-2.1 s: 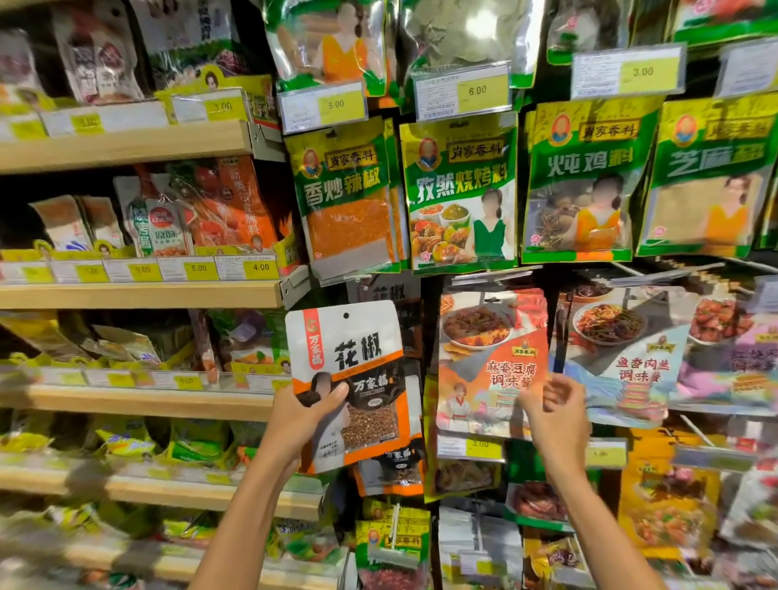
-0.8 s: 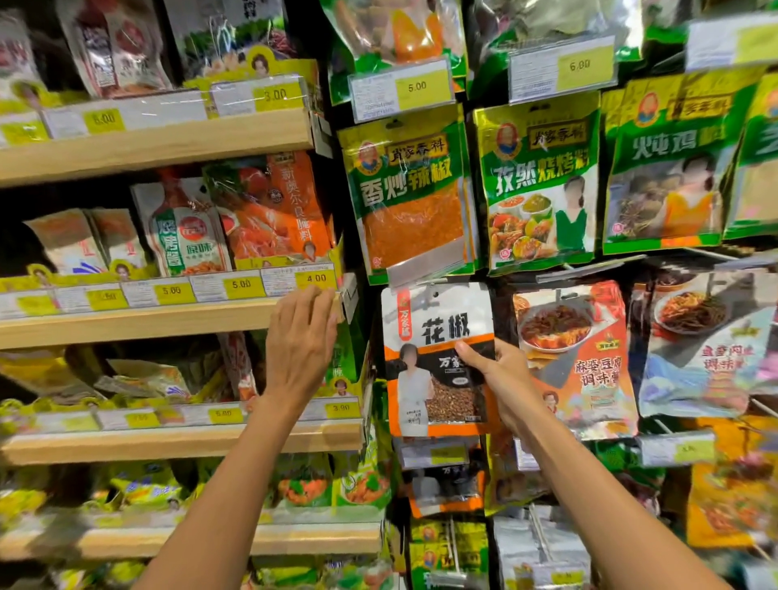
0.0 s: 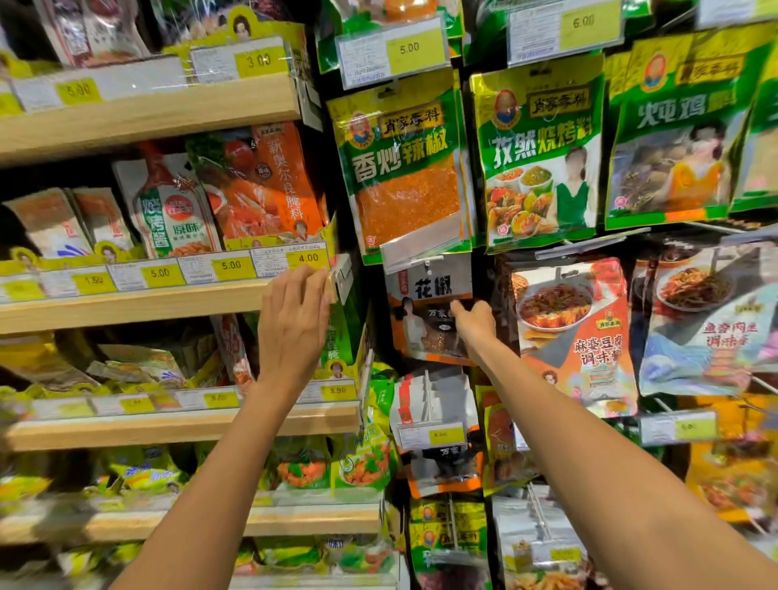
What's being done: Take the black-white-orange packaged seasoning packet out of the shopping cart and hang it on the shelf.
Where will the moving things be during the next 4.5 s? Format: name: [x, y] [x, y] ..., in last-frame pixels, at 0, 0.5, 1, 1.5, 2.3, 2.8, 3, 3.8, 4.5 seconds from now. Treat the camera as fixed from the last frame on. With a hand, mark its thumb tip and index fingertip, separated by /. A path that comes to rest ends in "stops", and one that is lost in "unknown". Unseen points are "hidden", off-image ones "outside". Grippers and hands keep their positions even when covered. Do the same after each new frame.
left hand: [322, 289]/[314, 267] [439, 391]/[444, 383] outside outside outside outside outside outside outside
right hand: [454, 302]/[458, 312] [530, 406]/[516, 404] outside unknown

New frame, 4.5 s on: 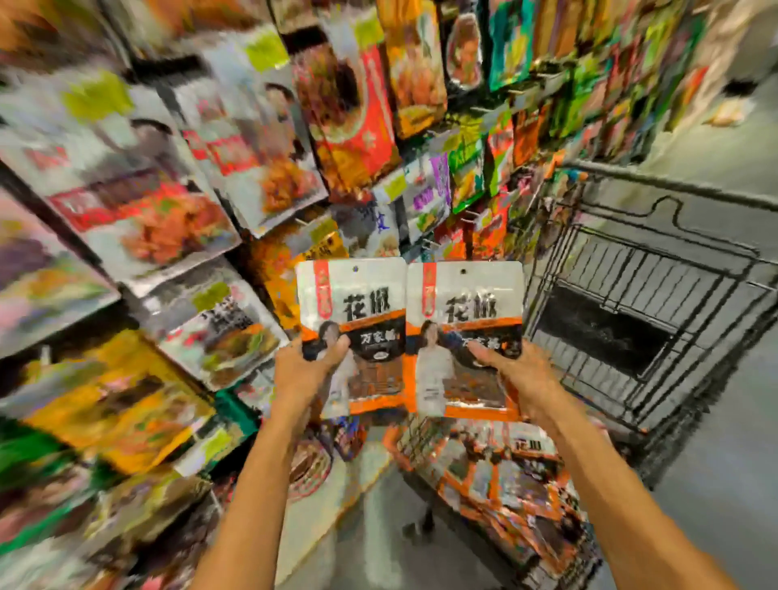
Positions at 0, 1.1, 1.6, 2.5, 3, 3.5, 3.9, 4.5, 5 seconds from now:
black-white-orange peppercorn packet: [464, 338] hidden hidden outside hidden hidden hidden hidden hidden
black-white-orange peppercorn packet: [354, 335] hidden hidden hidden hidden outside outside outside outside
right hand: [468, 347]/[472, 338] outside unknown

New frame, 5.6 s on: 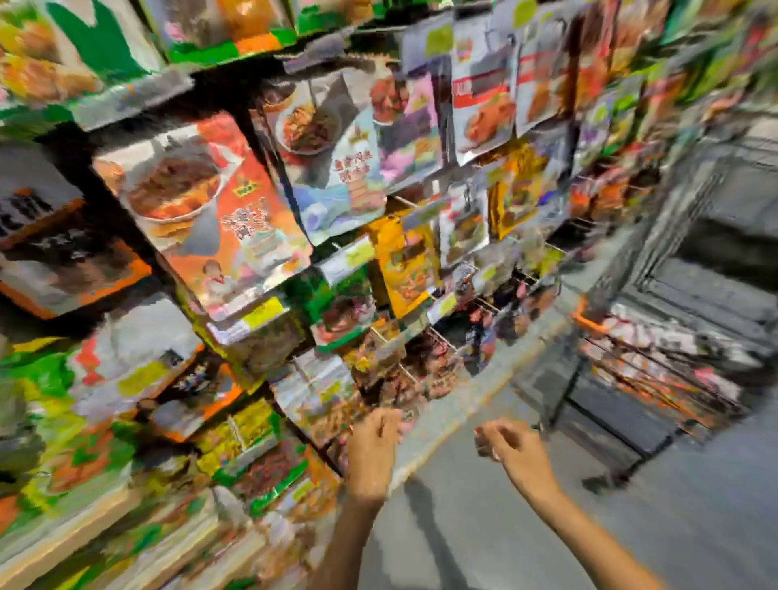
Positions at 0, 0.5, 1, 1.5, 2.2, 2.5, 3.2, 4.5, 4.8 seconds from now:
black-white-orange peppercorn packet: hidden hidden [718, 308] [679, 349] [694, 353] [704, 352] [741, 248] [136, 296] [26, 300]
black-white-orange peppercorn packet: hidden [660, 345] [660, 345] [660, 345] [646, 348] [643, 349] [644, 254] outside outside
left hand: [389, 414]/[407, 424] [610, 395]/[620, 396] [668, 304]/[670, 308] [634, 341]/[624, 341] [635, 352]/[645, 351] [649, 350]/[633, 349] [654, 249]/[648, 253] outside outside
right hand: [482, 432]/[478, 449] [709, 445]/[696, 453] [745, 355]/[735, 347] [687, 361]/[696, 371] [688, 375]/[707, 385] [691, 370]/[703, 379] [738, 267]/[750, 277] [165, 299]/[170, 294] [50, 299]/[65, 287]

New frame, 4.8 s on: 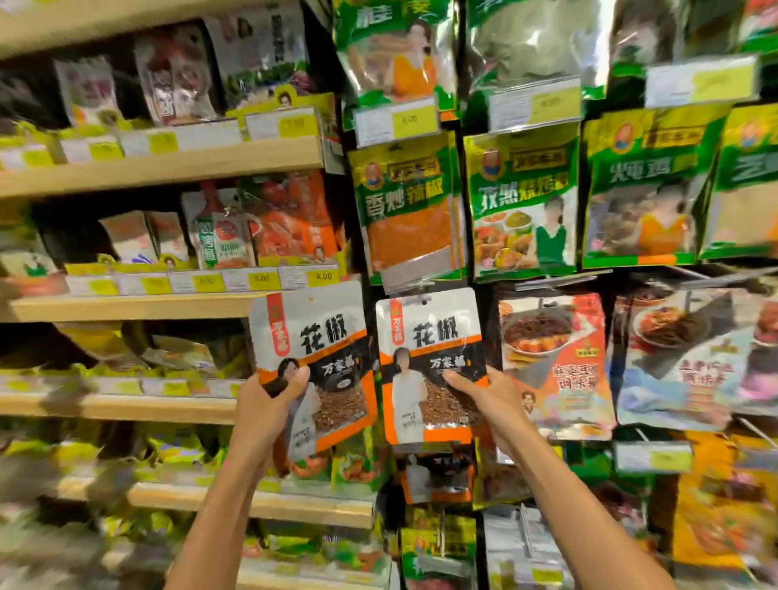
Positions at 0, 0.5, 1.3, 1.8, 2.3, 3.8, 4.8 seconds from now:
black-white-orange peppercorn packet: [430, 365] [429, 358] [430, 344] [438, 330] [438, 330] hidden hidden
black-white-orange peppercorn packet: [314, 367] [322, 358] [328, 362] [365, 383] [423, 373] [431, 328] [501, 357]
left hand: [307, 364]/[296, 384] [320, 355]/[310, 359] [323, 361]/[316, 361] [362, 382]/[352, 391] [340, 323]/[339, 317] [331, 305]/[325, 288] outside
right hand: [442, 371]/[451, 368] [438, 364]/[443, 362] [441, 345]/[439, 349] [432, 373]/[430, 367] [445, 356]/[443, 365] [448, 323]/[475, 330] outside

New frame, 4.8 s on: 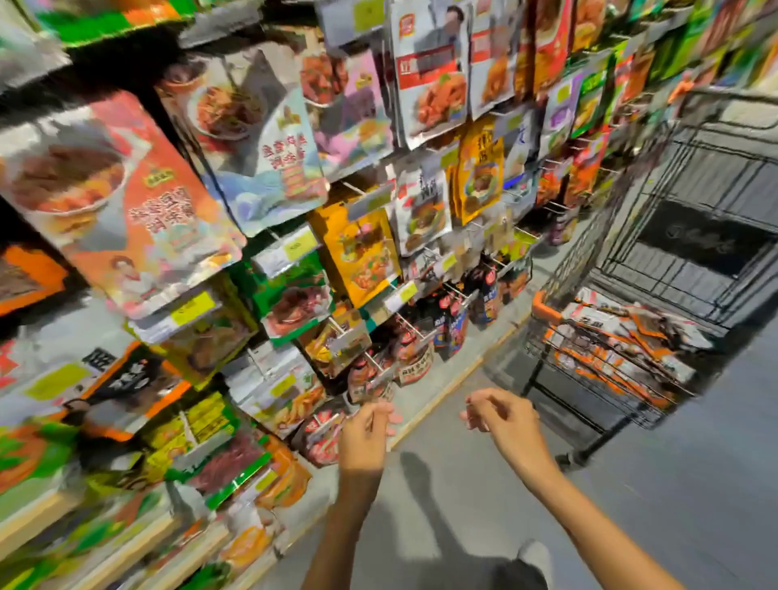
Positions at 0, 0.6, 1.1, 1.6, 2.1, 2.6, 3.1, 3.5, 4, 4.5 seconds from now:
black-white-orange peppercorn packet: hidden [654, 378] [654, 378] [652, 377] [638, 376] [639, 374] [672, 344] [682, 238] [501, 147] [160, 251]
black-white-orange peppercorn packet: hidden [581, 334] [581, 334] [580, 338] [570, 347] [580, 340] [600, 302] [580, 225] [386, 174] outside
left hand: [379, 412]/[395, 415] [590, 350]/[603, 355] [634, 277]/[636, 284] [590, 315]/[580, 316] [585, 334]/[561, 316] [594, 327]/[585, 319] [613, 288]/[604, 284] [596, 216]/[589, 215] [403, 163]/[386, 189] outside
right hand: [474, 401]/[465, 414] [685, 391]/[675, 400] [698, 328]/[687, 323] [661, 371]/[667, 380] [636, 366]/[658, 382] [636, 366]/[651, 387] [665, 344]/[672, 348] [678, 244]/[685, 242] [519, 152]/[514, 147] [177, 258]/[189, 256]

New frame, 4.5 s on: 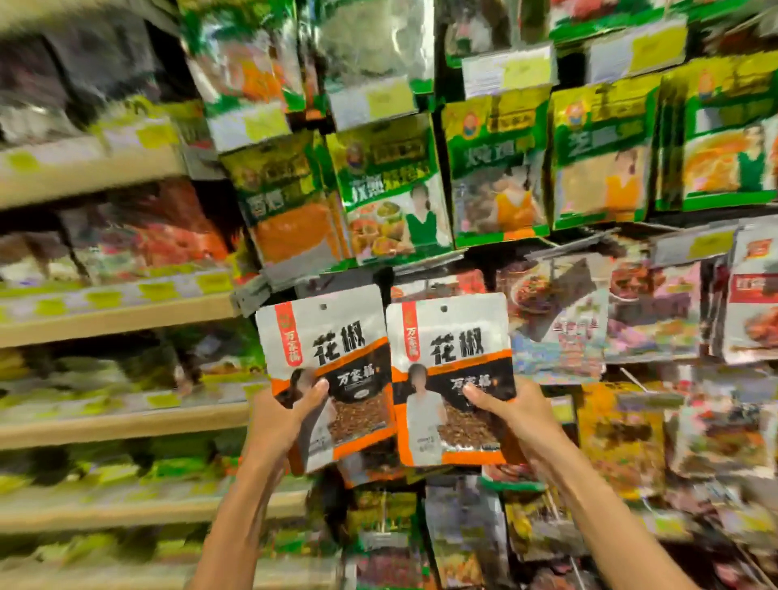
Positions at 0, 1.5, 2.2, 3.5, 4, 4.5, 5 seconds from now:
black-white-orange peppercorn packet: [452, 380] [343, 329] [318, 297] hidden hidden hidden hidden
black-white-orange peppercorn packet: [328, 375] [237, 378] [308, 384] [339, 328] [331, 319] [332, 320] hidden
left hand: [324, 379]/[305, 403] [228, 380]/[218, 391] [296, 380]/[283, 387] [221, 305]/[216, 286] [217, 315]/[211, 292] [422, 474]/[438, 485] outside
right hand: [463, 391]/[471, 394] [350, 321]/[350, 339] [332, 370]/[329, 374] [355, 313]/[359, 324] [355, 326]/[378, 321] [535, 533]/[514, 536] outside

